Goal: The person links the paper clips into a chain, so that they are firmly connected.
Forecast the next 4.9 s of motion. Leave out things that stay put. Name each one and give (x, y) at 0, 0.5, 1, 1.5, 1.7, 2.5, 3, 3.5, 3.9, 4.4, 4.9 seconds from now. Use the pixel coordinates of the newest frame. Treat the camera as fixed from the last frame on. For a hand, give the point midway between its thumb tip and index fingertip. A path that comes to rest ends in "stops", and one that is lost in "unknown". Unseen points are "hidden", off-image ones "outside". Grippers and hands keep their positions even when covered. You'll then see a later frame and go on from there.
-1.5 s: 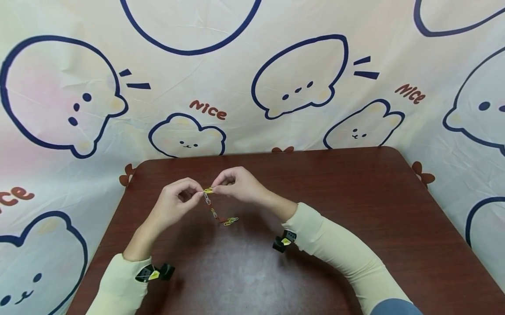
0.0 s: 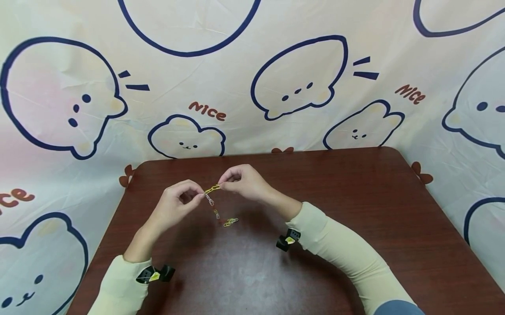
colorful paper clip chain: (215, 211) (225, 210) (223, 212) (220, 213) (221, 213) (216, 214) (224, 213) (258, 204) (287, 198) (248, 218) (251, 219)
left hand: (199, 196) (200, 197) (204, 192) (204, 191) (204, 191) (202, 190) (213, 186) (256, 171) (266, 166) (238, 191) (237, 196)
right hand: (214, 186) (214, 186) (212, 187) (210, 189) (210, 190) (227, 192) (264, 196) (288, 197) (293, 196) (285, 206) (277, 218)

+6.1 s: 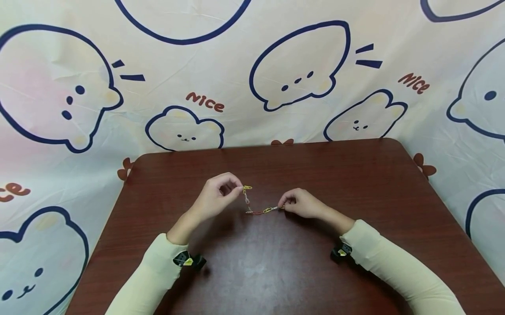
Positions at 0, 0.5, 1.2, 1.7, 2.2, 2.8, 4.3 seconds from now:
colorful paper clip chain: (255, 213) (256, 212) (263, 210) (266, 207) stops
left hand: (237, 190) (237, 190) (236, 188) (237, 186) (243, 184) (249, 183) (254, 184)
right hand: (277, 207) (274, 207) (276, 193) (278, 187) (275, 182) (264, 180) (264, 181)

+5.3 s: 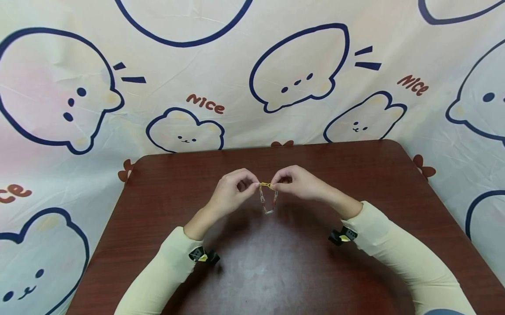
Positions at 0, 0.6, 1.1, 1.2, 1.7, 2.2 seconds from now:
colorful paper clip chain: (268, 208) (272, 200) (275, 198) (273, 195) (273, 195) (275, 191)
right hand: (267, 189) (273, 191) (280, 192) (281, 192) (281, 185) (279, 176)

